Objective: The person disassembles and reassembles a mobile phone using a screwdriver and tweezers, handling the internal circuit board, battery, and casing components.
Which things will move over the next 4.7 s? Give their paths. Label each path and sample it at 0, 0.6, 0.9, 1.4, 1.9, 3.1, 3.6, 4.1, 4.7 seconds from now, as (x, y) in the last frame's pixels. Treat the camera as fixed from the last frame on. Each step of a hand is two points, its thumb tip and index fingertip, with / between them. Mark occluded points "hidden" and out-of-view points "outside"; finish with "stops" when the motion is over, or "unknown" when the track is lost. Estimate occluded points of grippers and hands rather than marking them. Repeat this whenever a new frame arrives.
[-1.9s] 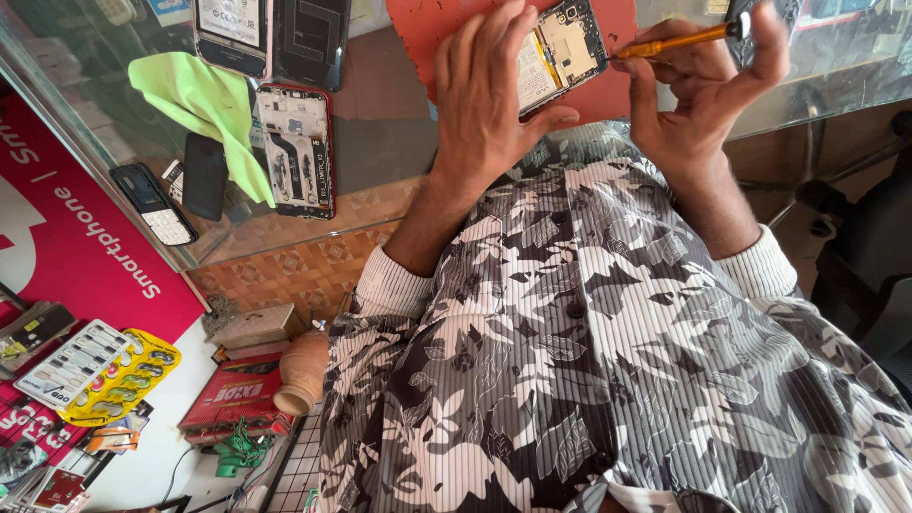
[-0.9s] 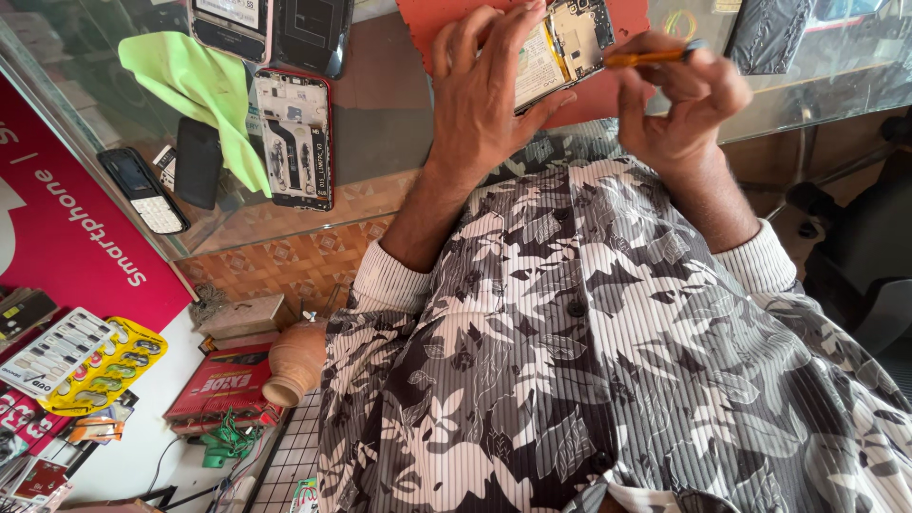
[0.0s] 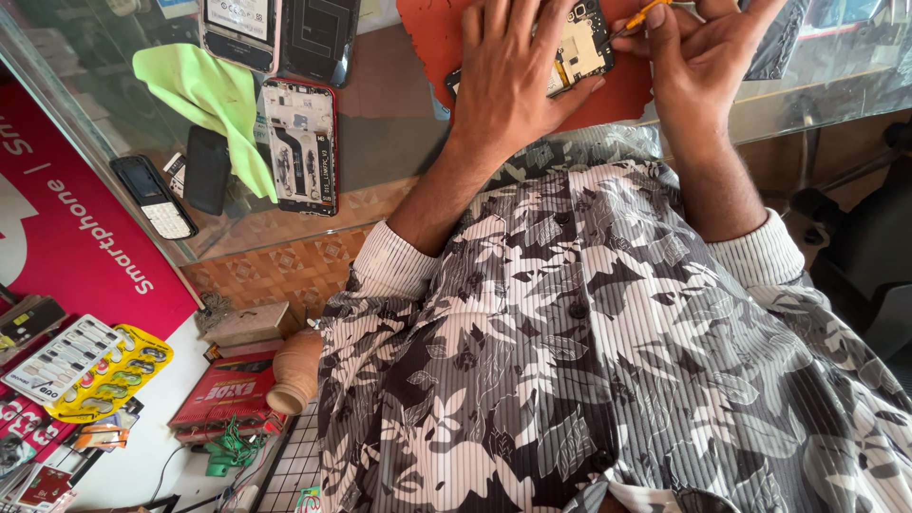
orange precision screwdriver: (644, 14) (652, 42) (649, 40) (623, 56) (625, 53) outside outside outside outside
opened black smartphone with exposed battery: (536, 66) (532, 65) (531, 65) (529, 65) (531, 65) (513, 80) stops
left hand: (597, 79)/outside (598, 78)/outside (599, 78)/outside (603, 77)/outside (597, 80)/outside (558, 20)/(550, 5) (558, 9)/(549, 0) unknown
right hand: (660, 12)/outside (630, 55)/(699, 32) (627, 51)/(698, 30) (604, 54)/(654, 34) (599, 56)/(640, 20) outside outside outside outside

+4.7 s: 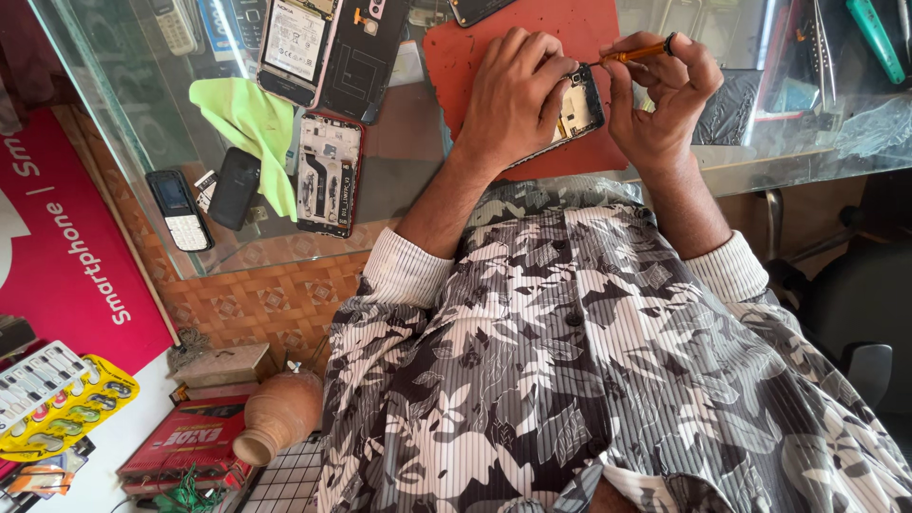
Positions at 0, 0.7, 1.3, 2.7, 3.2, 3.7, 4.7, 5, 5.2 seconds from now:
orange precision screwdriver: (636, 54) (616, 52) (628, 40) (638, 89) (637, 86) (648, 81) (630, 92) (597, 98) (591, 98)
opened black smartphone with exposed battery: (536, 120) (536, 120) (536, 120) (536, 120) (536, 120) (536, 120) (552, 104) stops
left hand: (567, 79)/(570, 65) (539, 66)/(555, 30) (534, 63)/(550, 31) (580, 54)/(576, 40) unknown
right hand: (614, 64)/(670, 45) (603, 59)/(638, 34) (604, 53)/(651, 17) (620, 102)/(689, 54) (621, 99)/(685, 49) (636, 94)/(702, 41) (608, 121)/(626, 82) (580, 124)/(601, 88) (581, 128)/(599, 91)

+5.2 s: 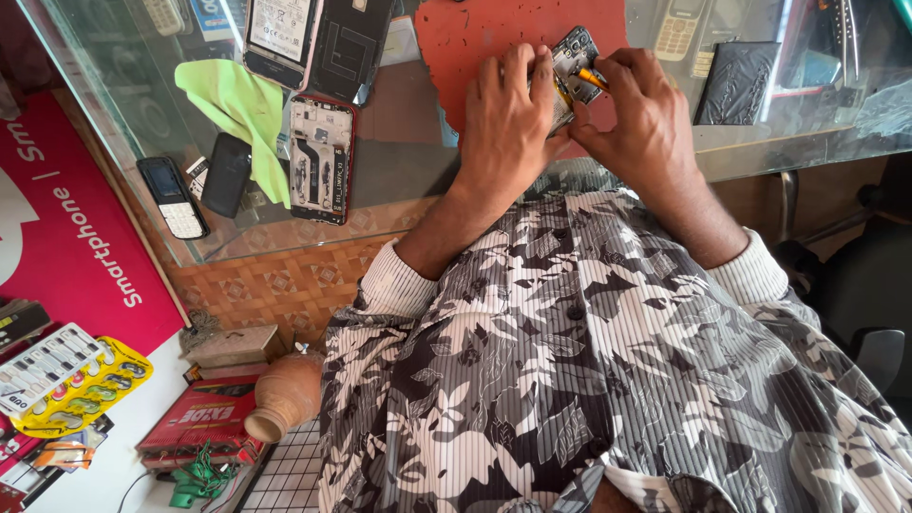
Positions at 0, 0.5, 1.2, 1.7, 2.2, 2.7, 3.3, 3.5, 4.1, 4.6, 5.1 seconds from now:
orange precision screwdriver: (593, 78) (574, 106) (653, 46) (643, 29) (588, 51) (609, 31) (617, 26) (617, 31) (627, 23) (646, 10) (701, 5)
left hand: (565, 131)/(541, 46) (557, 139)/(536, 49) (549, 131)/(552, 43) (581, 130)/(565, 90) (580, 128)/(565, 89) (582, 125)/(581, 69) (583, 126)/(586, 68) (581, 126)/(581, 73) (583, 125)/(582, 74) (584, 57)/(576, 48) (550, 21)/(548, 8)
right hand: (582, 110)/(601, 71) (570, 113)/(592, 75) (649, 63)/(644, 43) (615, 47)/(683, 23) (599, 72)/(605, 67) (594, 35)/(632, 2) (602, 42)/(642, 0) (589, 51)/(649, 8) (596, 40)/outside (628, 26)/outside (677, 16)/outside

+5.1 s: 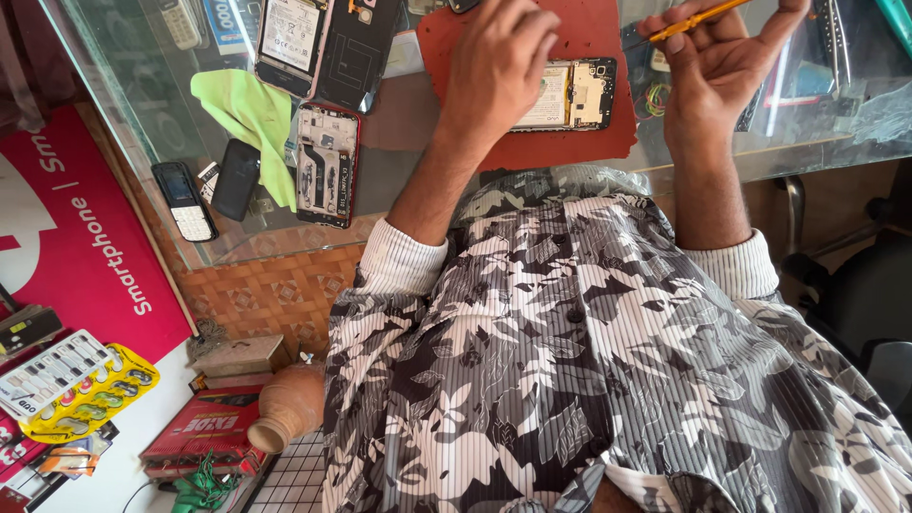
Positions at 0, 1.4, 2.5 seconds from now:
orange precision screwdriver: (698, 19) (693, 30) (625, 33)
left hand: (551, 34)/(549, 22) (561, 54)/(522, 31) (581, 138)/(570, 61)
right hand: (675, 29)/outside (670, 44)/outside (637, 29)/outside

